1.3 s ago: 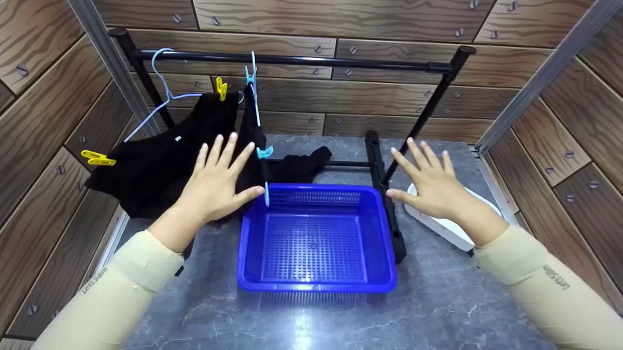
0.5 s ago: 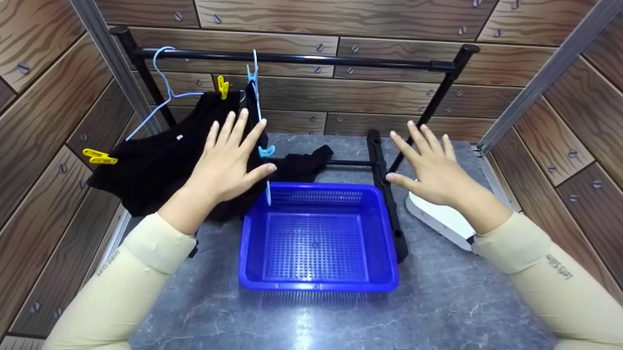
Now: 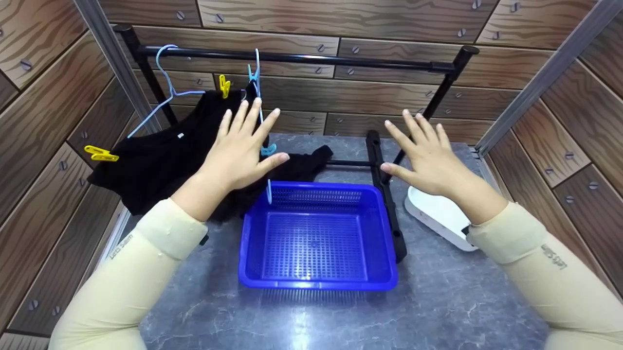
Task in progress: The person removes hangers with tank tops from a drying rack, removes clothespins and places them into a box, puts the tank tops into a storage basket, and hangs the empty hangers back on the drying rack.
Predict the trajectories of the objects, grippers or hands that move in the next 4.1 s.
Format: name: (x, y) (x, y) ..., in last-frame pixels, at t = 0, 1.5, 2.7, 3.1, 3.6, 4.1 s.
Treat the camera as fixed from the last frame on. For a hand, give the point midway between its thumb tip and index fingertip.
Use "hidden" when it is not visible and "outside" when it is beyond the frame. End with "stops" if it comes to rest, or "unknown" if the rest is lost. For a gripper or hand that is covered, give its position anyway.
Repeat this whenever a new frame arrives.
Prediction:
left hand: (294, 138) (321, 107) (315, 88) stops

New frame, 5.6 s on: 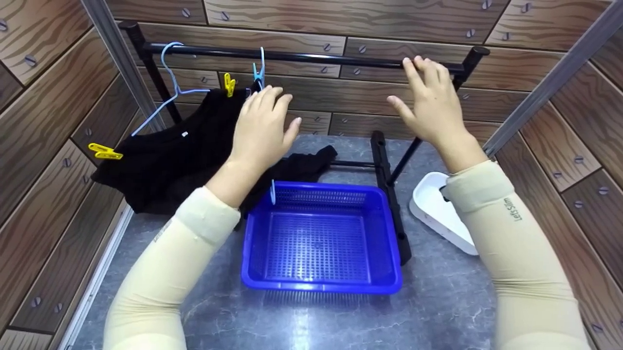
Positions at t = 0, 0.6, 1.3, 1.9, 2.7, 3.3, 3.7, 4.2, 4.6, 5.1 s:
light blue wire hanger: (263, 66) (263, 66) (263, 66) (263, 66) (270, 91) (278, 84) (292, 90) (313, 108) (326, 124) (339, 153)
black tank top: (277, 171) (277, 171) (277, 171) (260, 135) (268, 141) (274, 137) (280, 137) (288, 144) (299, 148) (315, 160)
blue clothespin: (258, 73) (258, 73) (258, 73) (260, 71) (287, 77) (296, 62) (316, 59) (349, 74) (371, 84) (396, 124)
blue clothespin: (275, 150) (275, 150) (275, 150) (265, 149) (248, 141) (248, 140) (256, 148) (267, 164) (275, 176) (279, 192)
left hand: (303, 115) (291, 130) (275, 148) (274, 166) (260, 156) (264, 154) (271, 163) (282, 175) (291, 181) (296, 199)

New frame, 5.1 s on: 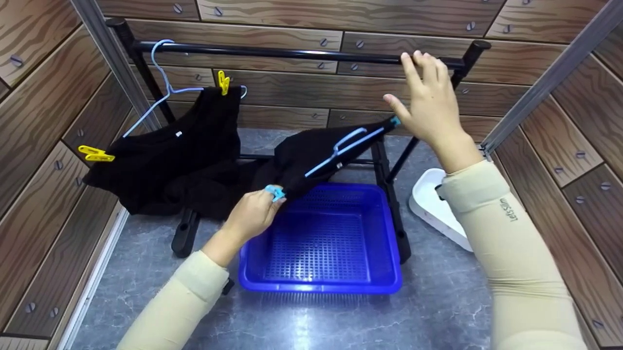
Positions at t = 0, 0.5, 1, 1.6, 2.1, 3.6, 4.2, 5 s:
light blue wire hanger: (336, 154) (337, 172) (325, 173) (317, 172) (316, 172) stops
black tank top: (311, 160) (314, 177) (313, 191) stops
blue clothespin: (395, 121) (410, 154) (399, 169) (379, 172) stops
blue clothespin: (275, 193) (272, 198) (265, 196) stops
left hand: (293, 200) (287, 215) (278, 217) (274, 213) (275, 212) (272, 208) stops

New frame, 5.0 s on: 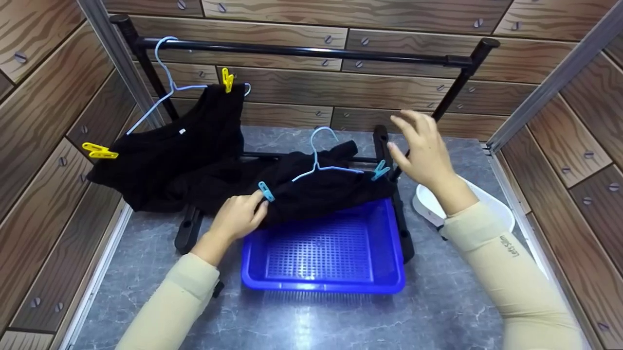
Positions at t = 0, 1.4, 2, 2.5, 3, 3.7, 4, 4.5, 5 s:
blue clothespin: (380, 171) (378, 173) (376, 176) (377, 177) (379, 176) (381, 178) (381, 177) (392, 163) (420, 163)
right hand: (398, 137) (375, 173) (376, 179) (383, 177) (386, 177) (389, 182) (391, 181) (401, 169) (427, 167)

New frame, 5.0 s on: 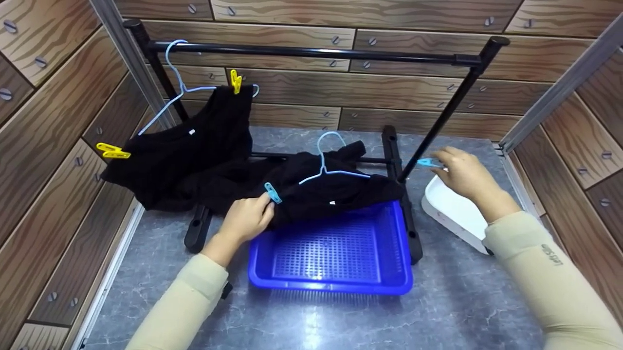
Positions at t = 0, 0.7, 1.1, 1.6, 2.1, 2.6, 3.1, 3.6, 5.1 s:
blue clothespin: (428, 163) (440, 170) (445, 174) (445, 184) (443, 197) (443, 203) (443, 205) (444, 207) (449, 213)
right hand: (436, 168) (448, 176) (452, 180) (452, 190) (449, 202) (450, 209) (450, 212) (452, 214) (460, 212)

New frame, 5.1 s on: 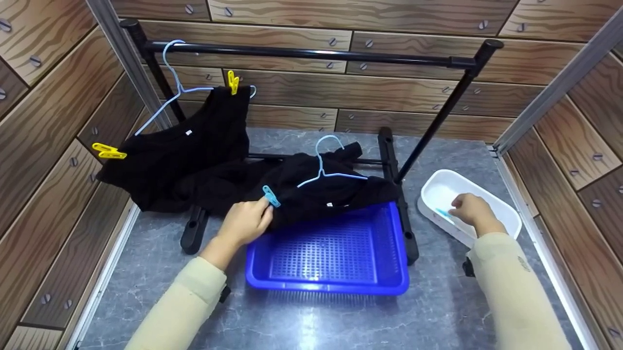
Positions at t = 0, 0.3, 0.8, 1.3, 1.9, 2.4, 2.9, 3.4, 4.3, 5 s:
light blue wire hanger: (321, 173) (321, 173) (322, 173) (322, 174) (324, 174) (324, 175) (323, 174) (323, 174) (323, 165) (322, 160)
black tank top: (316, 194) (317, 194) (317, 194) (317, 194) (318, 195) (318, 195) (318, 194) (317, 195) (307, 197) (299, 201)
right hand: (456, 213) (458, 210) (464, 206) (463, 199) (445, 191) (418, 192) (392, 193) (367, 193) (324, 189) (306, 187)

